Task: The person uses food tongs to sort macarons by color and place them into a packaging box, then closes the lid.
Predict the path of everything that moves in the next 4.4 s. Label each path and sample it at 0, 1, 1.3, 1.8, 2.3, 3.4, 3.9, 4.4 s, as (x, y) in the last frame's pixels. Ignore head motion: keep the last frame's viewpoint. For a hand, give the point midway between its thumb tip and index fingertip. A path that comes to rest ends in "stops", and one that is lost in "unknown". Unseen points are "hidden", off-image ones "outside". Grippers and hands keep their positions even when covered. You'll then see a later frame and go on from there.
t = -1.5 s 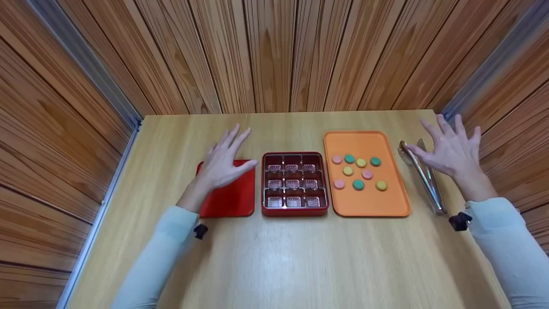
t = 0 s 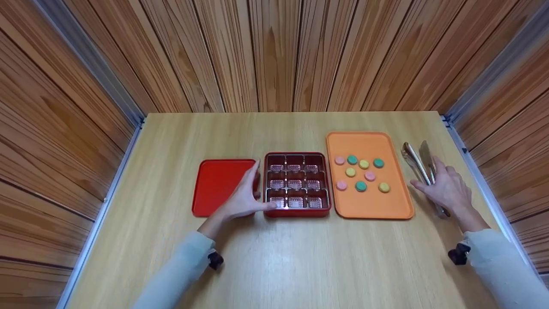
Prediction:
metal food tongs: (426, 174) (425, 172) (427, 171) (437, 160) (431, 157) (393, 151) (377, 152) (368, 153)
right hand: (427, 168) (432, 176) (434, 172) (443, 167) (441, 163) (404, 156) (387, 157) (377, 158)

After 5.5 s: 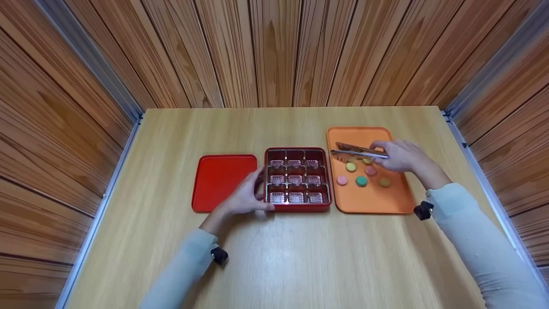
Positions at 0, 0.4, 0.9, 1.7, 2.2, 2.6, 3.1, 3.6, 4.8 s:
metal food tongs: (365, 152) (367, 152) (371, 146) (365, 139) (351, 136) (337, 137) (319, 142) (305, 146) (302, 151)
pink macaron: (340, 154) (341, 154) (345, 147) (339, 140) (325, 138) (311, 139) (293, 145) (279, 151) (277, 163)
right hand: (375, 157) (376, 157) (380, 152) (375, 144) (361, 141) (347, 141) (329, 145) (315, 147) (312, 152)

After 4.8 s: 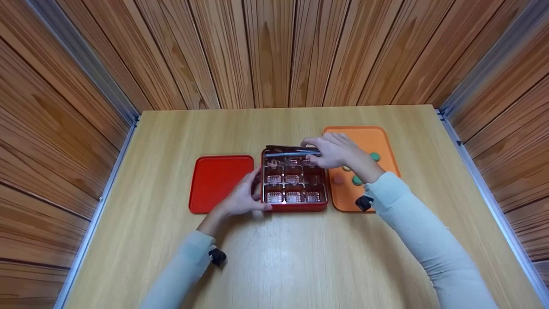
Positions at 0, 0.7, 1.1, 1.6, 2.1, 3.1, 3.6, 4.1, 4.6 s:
metal food tongs: (298, 151) (323, 148) (342, 150) (360, 158) (365, 165) (366, 173) (366, 174) (367, 172) (369, 161)
pink macaron: (338, 179) (338, 179) (338, 179) (338, 179) (338, 179) (338, 179) (339, 179) (340, 176) (342, 164)
right hand: (308, 152) (334, 150) (353, 154) (373, 162) (378, 169) (377, 176) (377, 178) (378, 176) (381, 166)

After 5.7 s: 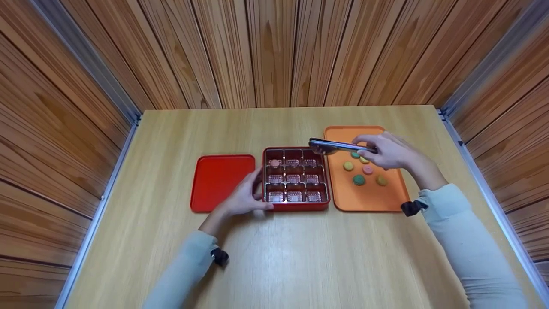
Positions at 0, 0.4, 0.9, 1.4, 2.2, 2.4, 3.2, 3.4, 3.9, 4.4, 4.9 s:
metal food tongs: (346, 146) (331, 148) (320, 150) (319, 151) (327, 148) (334, 149) (369, 155) (377, 158) (394, 163) (394, 166) (395, 168)
pink macaron: (318, 147) (304, 149) (293, 154) (293, 160) stops
right hand: (358, 154) (343, 153) (331, 153) (330, 155) (337, 153) (343, 154) (381, 162) (388, 165) (404, 169) (405, 173) (406, 175)

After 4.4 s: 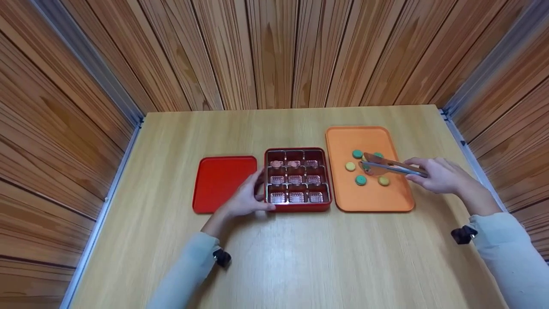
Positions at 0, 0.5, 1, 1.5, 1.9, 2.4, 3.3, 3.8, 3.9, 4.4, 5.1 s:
metal food tongs: (396, 167) (397, 168) (397, 168) (397, 161) (387, 152) (370, 148) (341, 150) (338, 152) (338, 152) (339, 153) (359, 146)
pink macaron: (371, 169) (371, 169) (370, 167) (370, 159) (360, 151) (342, 147) (314, 152) (311, 157) (311, 158) (312, 163) (312, 163)
right hand: (407, 173) (408, 175) (406, 177) (406, 168) (398, 159) (381, 155) (353, 153) (350, 157) (350, 156) (352, 156) (370, 152)

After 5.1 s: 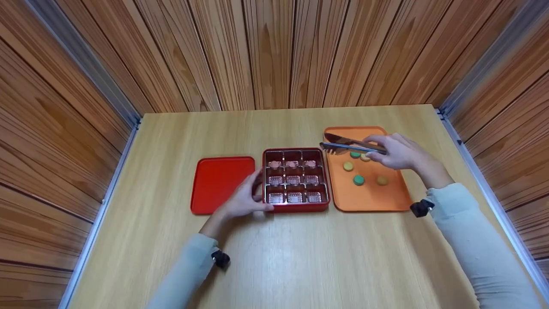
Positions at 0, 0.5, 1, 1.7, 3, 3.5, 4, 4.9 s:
metal food tongs: (357, 146) (373, 148) (377, 149) (378, 152) (375, 145) (364, 144) (351, 143) (329, 153)
green macaron: (355, 154) (355, 154) (355, 154) (354, 151) (351, 140) (341, 137) (327, 138) (305, 149)
right hand: (368, 151) (384, 154) (387, 155) (387, 158) (384, 151) (374, 150) (362, 150) (341, 157)

